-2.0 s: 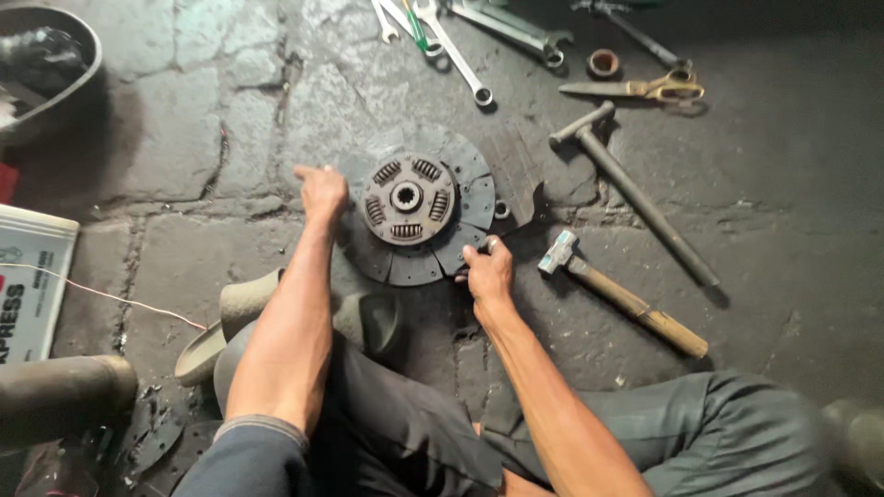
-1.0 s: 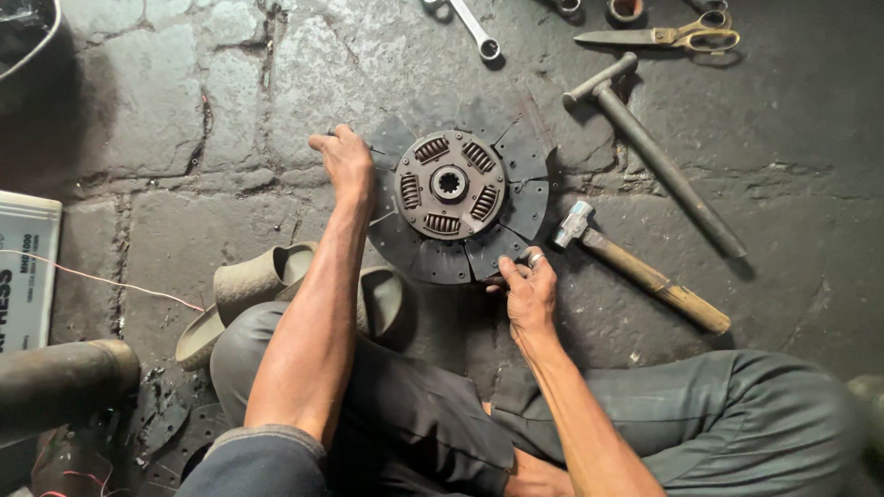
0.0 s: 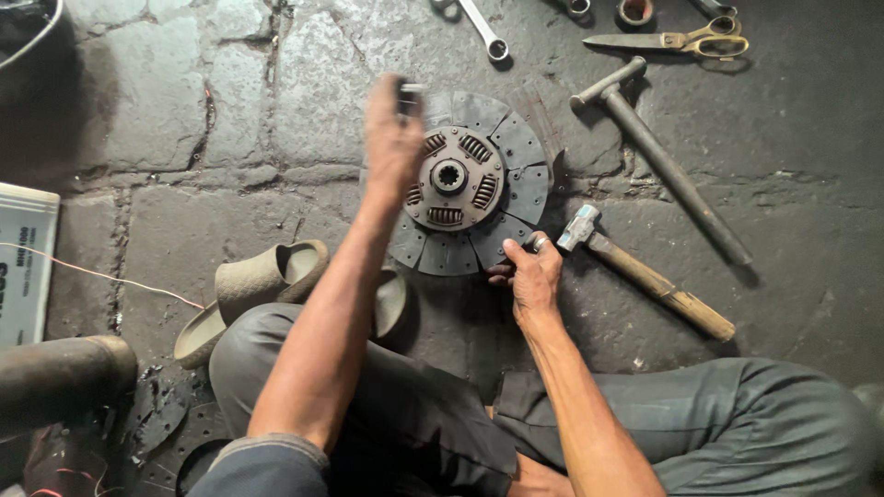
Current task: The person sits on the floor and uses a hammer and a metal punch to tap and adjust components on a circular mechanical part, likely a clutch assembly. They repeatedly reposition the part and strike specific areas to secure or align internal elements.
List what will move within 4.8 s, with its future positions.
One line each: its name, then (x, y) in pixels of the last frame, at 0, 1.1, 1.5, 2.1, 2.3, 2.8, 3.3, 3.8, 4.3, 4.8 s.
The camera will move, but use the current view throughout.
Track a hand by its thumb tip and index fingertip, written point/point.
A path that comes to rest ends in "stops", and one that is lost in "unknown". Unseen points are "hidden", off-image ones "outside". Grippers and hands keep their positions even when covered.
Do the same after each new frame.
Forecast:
wooden-handled hammer: (645, 276) (645, 276) (646, 275) (555, 224) (613, 172) (700, 148) (688, 194) (574, 227) (598, 222) (620, 182)
small metal punch: (410, 90) (517, 155) stops
left hand: (421, 100)/(416, 92) (522, 170)/(522, 144) (526, 172)/(523, 156) (532, 171)/(532, 152) stops
right hand: (509, 241)/(516, 242) (511, 245)/(510, 238) (613, 280)/(642, 251) (549, 165)/(561, 193) (614, 138)/(623, 166) (654, 167)/(663, 189) (625, 197)/(644, 200) (563, 205)/(580, 220) (586, 204)/(594, 235) (615, 181)/(628, 214)

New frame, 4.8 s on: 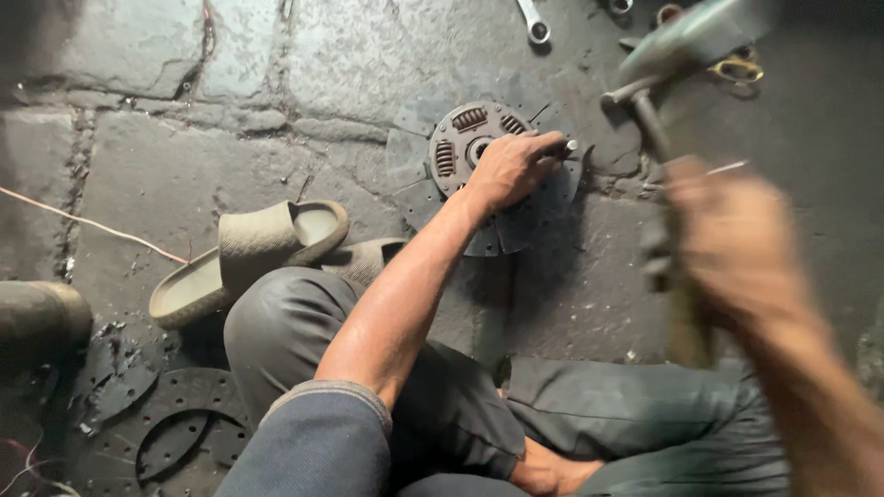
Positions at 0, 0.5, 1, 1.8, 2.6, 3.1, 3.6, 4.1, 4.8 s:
round clutch disc with springs: (483, 153) (483, 153) (483, 153) (492, 147) (495, 151) (494, 148) (492, 144) (491, 144) (488, 129)
wooden-handled hammer: (687, 186) (631, 219) (621, 238) (630, 232) (663, 197) (782, 321) (667, 209) (811, 289) (774, 170)
left hand: (554, 163)/(560, 144) (552, 164)/(559, 147) (408, 117)/(390, 116) (422, 130)/(399, 113) (425, 131)/(408, 118) (424, 129)/(396, 121) (424, 125)/(394, 118) (422, 124)/(392, 119) (415, 122)/(386, 115)
right hand: (666, 184)/(665, 218) (613, 201)/(609, 237) (600, 210)/(602, 244) (617, 199)/(614, 234) (659, 188)/(640, 233) (693, 174)/(668, 217) (665, 186)/(641, 228) (760, 166)/(721, 214) (737, 140)/(701, 186)

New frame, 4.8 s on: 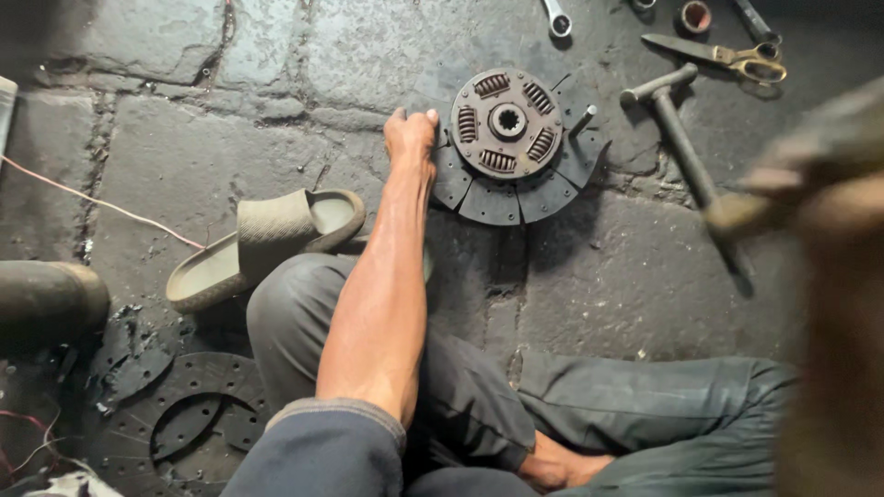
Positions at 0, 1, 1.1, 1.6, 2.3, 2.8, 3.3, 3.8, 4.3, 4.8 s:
wooden-handled hammer: (808, 168) (673, 150) (657, 130) (828, 130) (703, 103) (645, 157) (628, 186) (623, 164) (762, 90) (688, 254)
left hand: (431, 114)/(402, 107) (433, 110)/(407, 99) (434, 110)/(408, 100) (433, 112)/(414, 102) (433, 114)/(403, 105) (437, 117)/(410, 110) (437, 117)/(427, 109) (437, 118)/(407, 112) (436, 114)/(407, 106) (430, 117)/(399, 110)
right hand: (771, 137)/(728, 185) (674, 120)/(649, 177) (655, 109)/(635, 164) (783, 56)/(743, 122) (708, 88)/(676, 146) (645, 140)/(627, 188) (631, 160)/(615, 206) (622, 145)/(617, 190) (709, 99)/(688, 122) (670, 222)/(663, 260)

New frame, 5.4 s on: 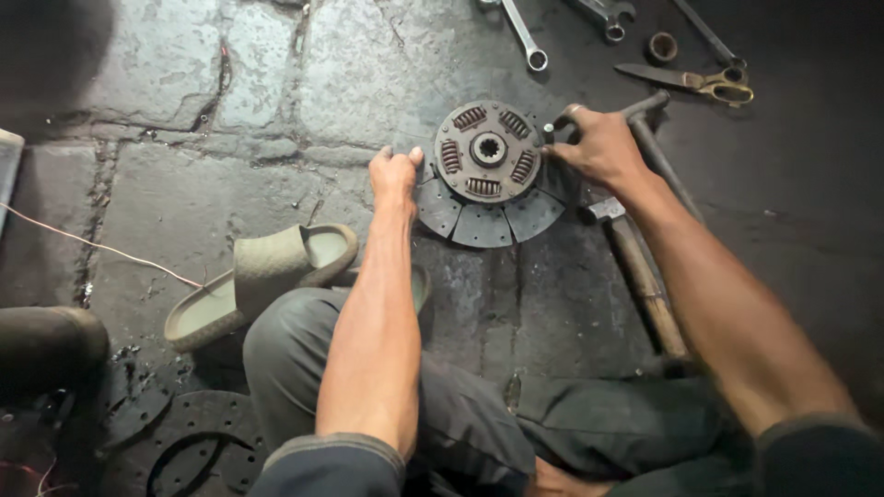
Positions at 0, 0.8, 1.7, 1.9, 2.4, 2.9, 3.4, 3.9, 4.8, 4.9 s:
wooden-handled hammer: (638, 276) (638, 276) (638, 276) (638, 276) (638, 276) (633, 254) (647, 274) stops
small metal punch: (548, 135) (701, 294) outside outside (690, 329) (598, 287) (559, 229) (533, 153) (490, 123) (515, 126)
left hand: (419, 149)/(400, 140) (424, 135)/(403, 114) (619, 329)/(625, 309) (613, 340)/(612, 322) (598, 307)/(598, 280) (557, 281)/(548, 266) (517, 227)/(507, 210) (504, 162)/(503, 151) (474, 141)/(466, 128) (494, 141)/(487, 124)
right hand: (549, 152)/(565, 120) (658, 208)/(634, 205) (656, 289)/(636, 307) (640, 298)/(626, 314) (602, 278)/(575, 289) (594, 262)/(634, 243) (552, 241)/(541, 250) (535, 214)/(530, 224) (549, 202)/(546, 215) (549, 201)/(546, 213)

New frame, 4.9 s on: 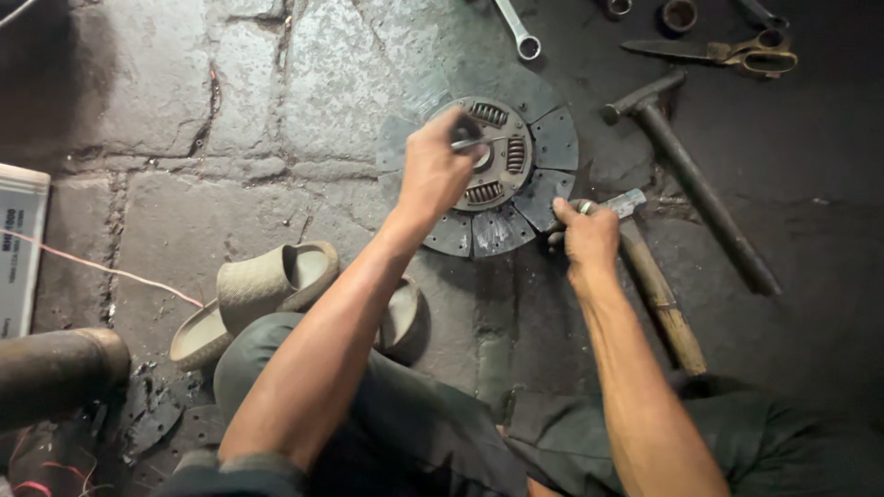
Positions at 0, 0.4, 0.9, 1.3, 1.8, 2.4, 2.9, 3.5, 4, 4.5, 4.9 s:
wooden-handled hammer: (655, 284) (655, 284) (655, 284) (655, 284) (655, 284) (655, 284) (644, 268) (618, 191) (584, 213) (722, 231) (741, 336)
small metal punch: (468, 142) (544, 121) (551, 122) (556, 122) (543, 124) (547, 126) (553, 128) (556, 128) (559, 126) (553, 125) (528, 110)
left hand: (484, 145)/(475, 126) (540, 137)/(545, 120) (538, 124)/(552, 116) (550, 140)/(554, 114) (549, 143)/(540, 126) (549, 144)/(538, 130) (554, 147)/(543, 131) (557, 146)/(549, 132) (558, 147)/(553, 129) (555, 143)/(547, 127) (546, 130)/(533, 120)
right hand: (556, 201)/(553, 215) (554, 201)/(554, 215) (553, 204)/(554, 213) (549, 204)/(550, 216) (552, 203)/(548, 211) (555, 203)/(553, 213) (612, 258)/(659, 241) (625, 147)/(621, 152) (600, 129)/(602, 143) (745, 153)/(708, 180) (744, 272)/(710, 283)

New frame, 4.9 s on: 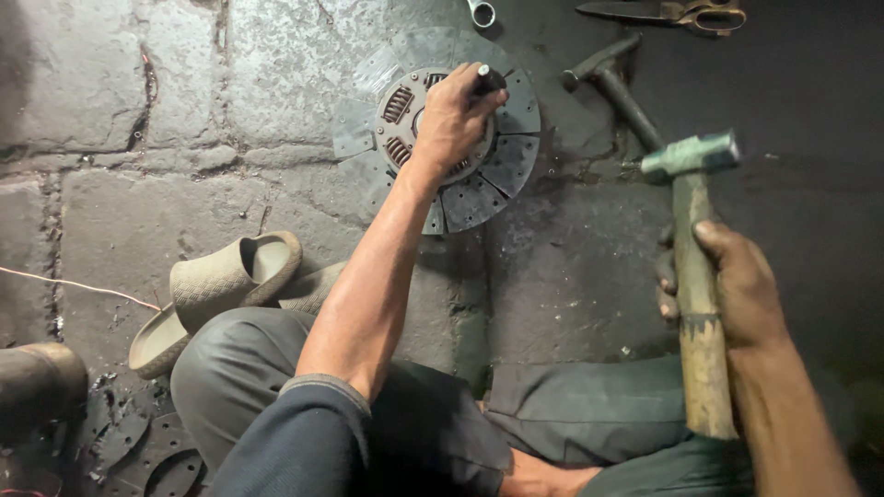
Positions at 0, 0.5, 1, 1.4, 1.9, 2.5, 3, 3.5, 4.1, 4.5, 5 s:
wooden-handled hammer: (699, 283) (669, 302) (653, 294) (575, 144) (684, 100) (617, 176) (642, 147) (595, 158) (568, 172) (566, 147) (590, 169)
small metal punch: (483, 77) (503, 88) (508, 86) (515, 85) (525, 88) stops
left hand: (503, 96)/(490, 87) (513, 106)/(498, 90) (513, 107)/(500, 93) (517, 106)/(509, 87) (522, 109)/(518, 87) (521, 108)/(513, 89) (525, 107)/(520, 87) (526, 112)/(521, 88) (522, 107)/(515, 89) (521, 105)/(517, 86) (530, 100)/(521, 79)
right hand: (701, 224)/(672, 239) (663, 249)/(641, 268) (638, 235)/(621, 259) (555, 100)/(558, 133) (586, 100)/(599, 113) (613, 94)/(592, 147) (591, 49)/(592, 100) (583, 107)/(584, 152) (553, 118)/(555, 166) (559, 100)/(563, 143) (597, 115)/(607, 139)

